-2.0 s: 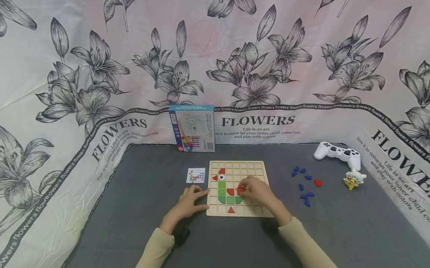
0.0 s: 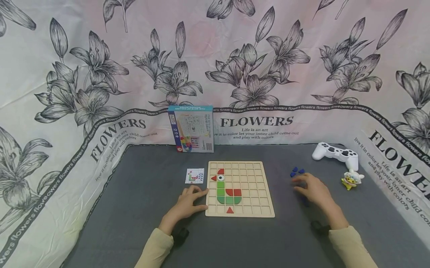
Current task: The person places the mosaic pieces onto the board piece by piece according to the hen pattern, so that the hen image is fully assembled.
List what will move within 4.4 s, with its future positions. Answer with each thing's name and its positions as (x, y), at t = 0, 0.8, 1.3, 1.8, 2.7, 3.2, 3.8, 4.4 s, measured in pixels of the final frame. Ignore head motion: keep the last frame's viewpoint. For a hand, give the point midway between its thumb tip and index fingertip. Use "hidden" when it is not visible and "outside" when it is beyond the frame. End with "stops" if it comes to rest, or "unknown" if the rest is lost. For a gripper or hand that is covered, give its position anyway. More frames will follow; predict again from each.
red quarter-circle mosaic piece: hidden (318, 183) (319, 185) (307, 183) (268, 185) (253, 190) (245, 192) (245, 192)
right hand: (295, 184) (315, 183) (319, 185) (308, 184) (269, 186) (254, 191) (247, 191) (252, 190)

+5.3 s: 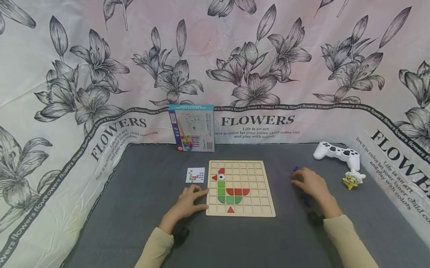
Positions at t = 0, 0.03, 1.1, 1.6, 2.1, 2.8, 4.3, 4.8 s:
blue semicircle mosaic piece: (293, 173) (293, 173) (288, 174) (274, 174) (256, 180) (246, 185) stops
right hand: (294, 179) (294, 179) (291, 174) (277, 174) (259, 180) (249, 185) (249, 183) (265, 177)

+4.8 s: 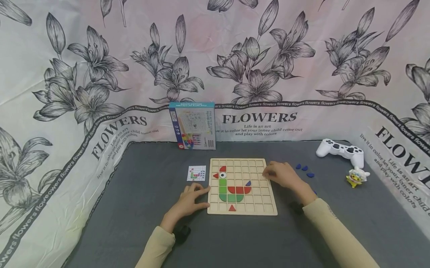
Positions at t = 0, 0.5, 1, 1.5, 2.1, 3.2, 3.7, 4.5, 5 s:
blue semicircle mosaic piece: (298, 166) (298, 166) (297, 166) (294, 167) (277, 170) (255, 176) stops
right hand: (267, 175) (288, 169) (298, 167) (295, 167) (278, 170) (256, 177) (257, 177) (258, 175) (276, 179)

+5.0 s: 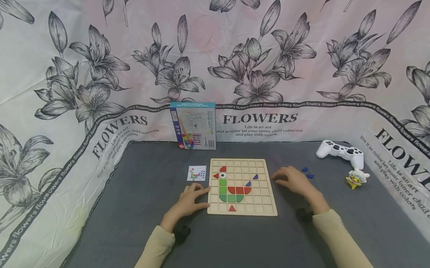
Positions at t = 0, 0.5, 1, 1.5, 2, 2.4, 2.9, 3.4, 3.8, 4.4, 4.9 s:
blue semicircle mosaic piece: hidden hidden hidden (303, 186) (301, 185) (295, 183) (275, 185) (260, 184) (256, 184) stops
right hand: (276, 179) (295, 183) (303, 184) (304, 185) (303, 186) (297, 183) (276, 187) (262, 185) (258, 184) (262, 184) (283, 187)

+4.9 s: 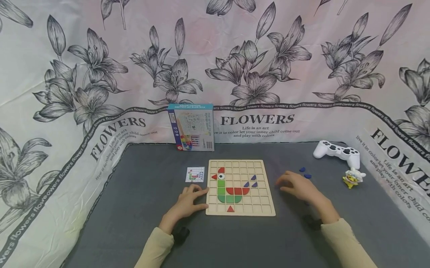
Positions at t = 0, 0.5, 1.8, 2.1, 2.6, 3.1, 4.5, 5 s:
blue semicircle mosaic piece: hidden hidden (297, 192) (292, 191) (272, 186) (257, 189) stops
right hand: (280, 187) (300, 192) (298, 193) (294, 192) (274, 188) (259, 191) (271, 181) (292, 172)

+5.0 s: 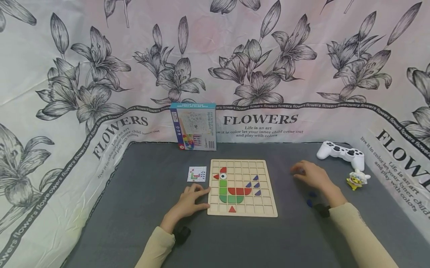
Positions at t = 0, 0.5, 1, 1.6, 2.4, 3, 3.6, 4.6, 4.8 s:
blue semicircle mosaic piece: (305, 170) (305, 169) (302, 171) (285, 172) (264, 176) stops
right hand: (295, 173) (304, 169) (303, 171) (286, 172) (265, 176) (264, 177) (287, 175) (313, 178) (311, 178)

